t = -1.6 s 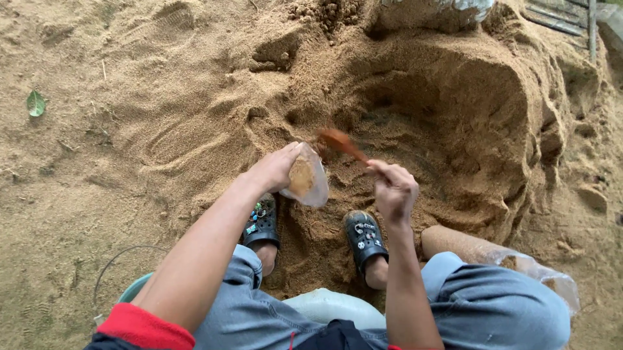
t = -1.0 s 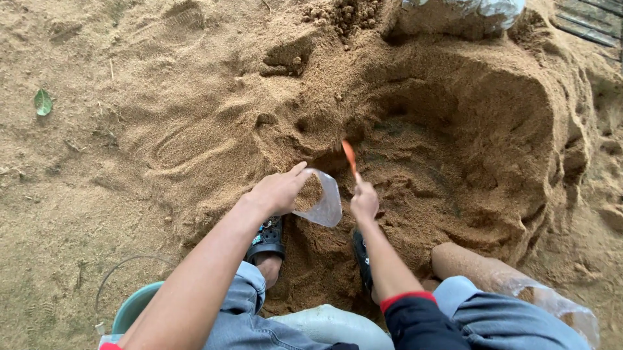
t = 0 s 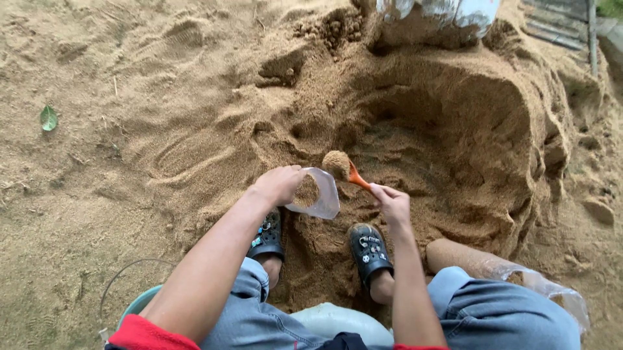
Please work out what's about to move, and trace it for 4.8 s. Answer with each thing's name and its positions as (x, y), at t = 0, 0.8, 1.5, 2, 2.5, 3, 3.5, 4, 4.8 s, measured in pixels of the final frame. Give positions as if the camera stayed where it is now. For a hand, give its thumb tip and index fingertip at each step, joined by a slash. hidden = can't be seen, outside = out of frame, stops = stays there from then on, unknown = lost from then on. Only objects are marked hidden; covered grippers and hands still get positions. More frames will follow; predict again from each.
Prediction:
orange plastic scoop: (355, 177) (366, 176) (346, 167) (336, 166) (346, 120) (334, 172) (363, 178) (361, 168) (374, 173)
left hand: (282, 188)/(298, 178) (285, 188)/(296, 178) (283, 181)/(296, 169) (285, 178)/(301, 162) (283, 184)/(295, 176) (283, 183)/(295, 176) (285, 181)/(293, 176) (283, 178)/(300, 164) (281, 178)/(302, 157)
right hand: (370, 188)/(369, 186) (373, 192)/(371, 191) (357, 178)/(356, 178) (365, 181)/(360, 174) (361, 147)/(356, 130) (348, 201)/(346, 193) (368, 193)/(366, 192) (373, 177)/(371, 178) (384, 191)/(379, 189)

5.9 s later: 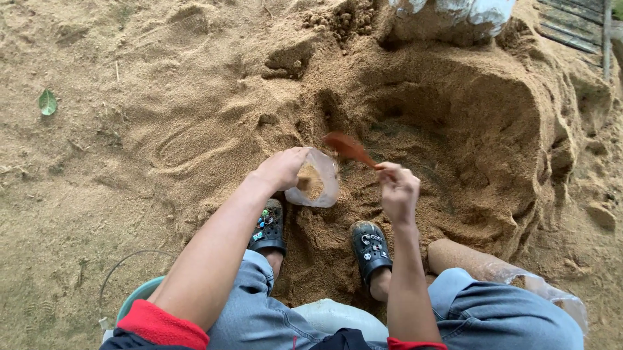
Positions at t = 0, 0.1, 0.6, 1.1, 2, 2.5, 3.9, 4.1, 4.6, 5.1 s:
orange plastic scoop: (359, 155) (376, 150) (342, 205) (369, 169) (367, 126) (341, 165) (339, 171) (376, 151) (343, 204) (374, 169)
left hand: (288, 173)/(309, 152) (290, 175)/(307, 155) (283, 174)/(303, 153) (284, 170)/(310, 154) (284, 174)/(312, 173) (288, 176)/(311, 173) (297, 167)/(319, 156) (288, 163)/(318, 152) (283, 164)/(312, 157) (284, 167)/(310, 158)
right hand: (379, 171)/(377, 171) (388, 171)/(386, 168) (348, 212)/(348, 210) (377, 177)/(382, 181) (379, 152)/(374, 136) (355, 194)/(348, 172) (368, 188)/(365, 183) (390, 174)/(387, 166) (353, 210)/(354, 209) (389, 177)/(391, 180)

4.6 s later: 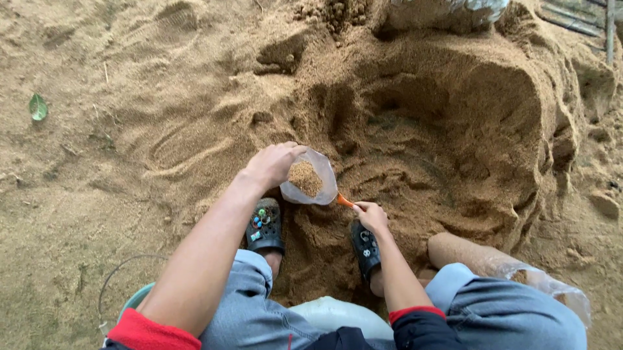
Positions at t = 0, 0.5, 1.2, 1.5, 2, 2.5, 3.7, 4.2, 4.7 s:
orange plastic scoop: (342, 199) (370, 165) (357, 183) (344, 185) (360, 165) (364, 174) (351, 161) (345, 174) (350, 160)
left hand: (278, 162)/(307, 154) (278, 166)/(304, 155) (279, 167)/(302, 156) (276, 169)/(302, 155) (278, 168)/(303, 157) (279, 169)/(309, 158) (306, 165)/(296, 167) (300, 160)/(287, 159) (280, 163)/(284, 152)
right hand: (352, 205)/(353, 204) (386, 173)/(389, 176) (365, 198)/(362, 197) (354, 193)/(354, 197) (377, 169)/(375, 177) (374, 189)/(374, 186) (374, 176)/(373, 172) (346, 186)/(346, 184) (357, 171)/(358, 171)

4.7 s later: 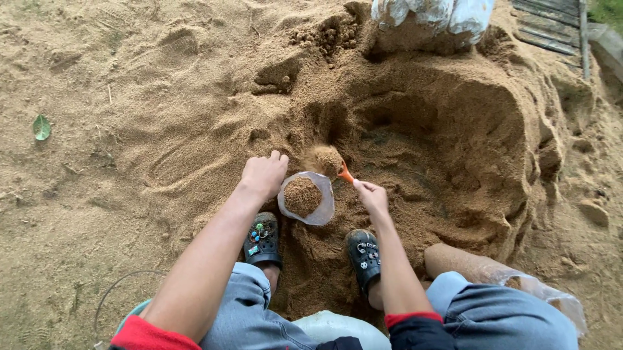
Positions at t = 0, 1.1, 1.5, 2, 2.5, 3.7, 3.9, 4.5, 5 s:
orange plastic scoop: (344, 173) (336, 169) (331, 175) (348, 173) (363, 160) (347, 181) (352, 168) (365, 138) (364, 134)
clear plastic bag of sand: (306, 197) (306, 197) (306, 197) (306, 197) (306, 197) (306, 197) (306, 197) (331, 173) (341, 160)
left hand: (276, 177)/(279, 167) (274, 180)/(271, 173) (274, 182)/(272, 173) (275, 183)/(273, 173) (274, 182)/(271, 170) (286, 177)/(274, 177) (293, 175)/(276, 179) (305, 172)/(298, 172) (309, 170)/(318, 160)
right hand: (352, 183)/(352, 184) (342, 197)/(337, 182) (336, 197)/(334, 193) (359, 184)/(357, 185) (376, 184)/(373, 175) (362, 194)/(363, 189) (354, 189)/(360, 184) (360, 169)/(361, 170) (369, 161)/(367, 163)

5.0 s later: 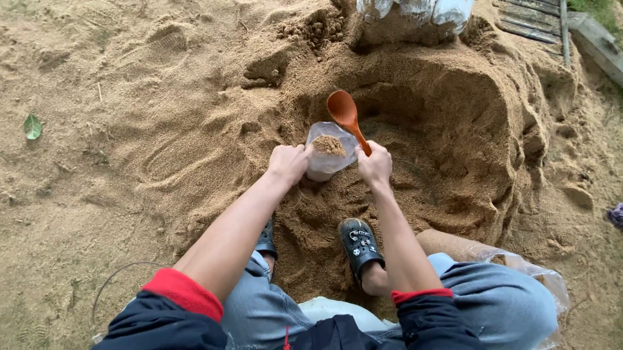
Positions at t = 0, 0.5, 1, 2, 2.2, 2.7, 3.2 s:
orange plastic scoop: (351, 124) (364, 124) (360, 198) (359, 161) (358, 143) (336, 202) (308, 202)
left hand: (298, 161)/(307, 150) (305, 177)/(312, 166) (292, 167)/(305, 143) (294, 179)/(282, 162) (317, 184)/(303, 167) (282, 172)/(272, 171) (280, 170)/(274, 170)
right hand: (357, 150)/(355, 153) (364, 146)/(364, 146) (372, 208)/(369, 209) (370, 166)/(372, 179) (378, 156)/(376, 155) (346, 215)/(343, 212) (313, 209)/(313, 210)

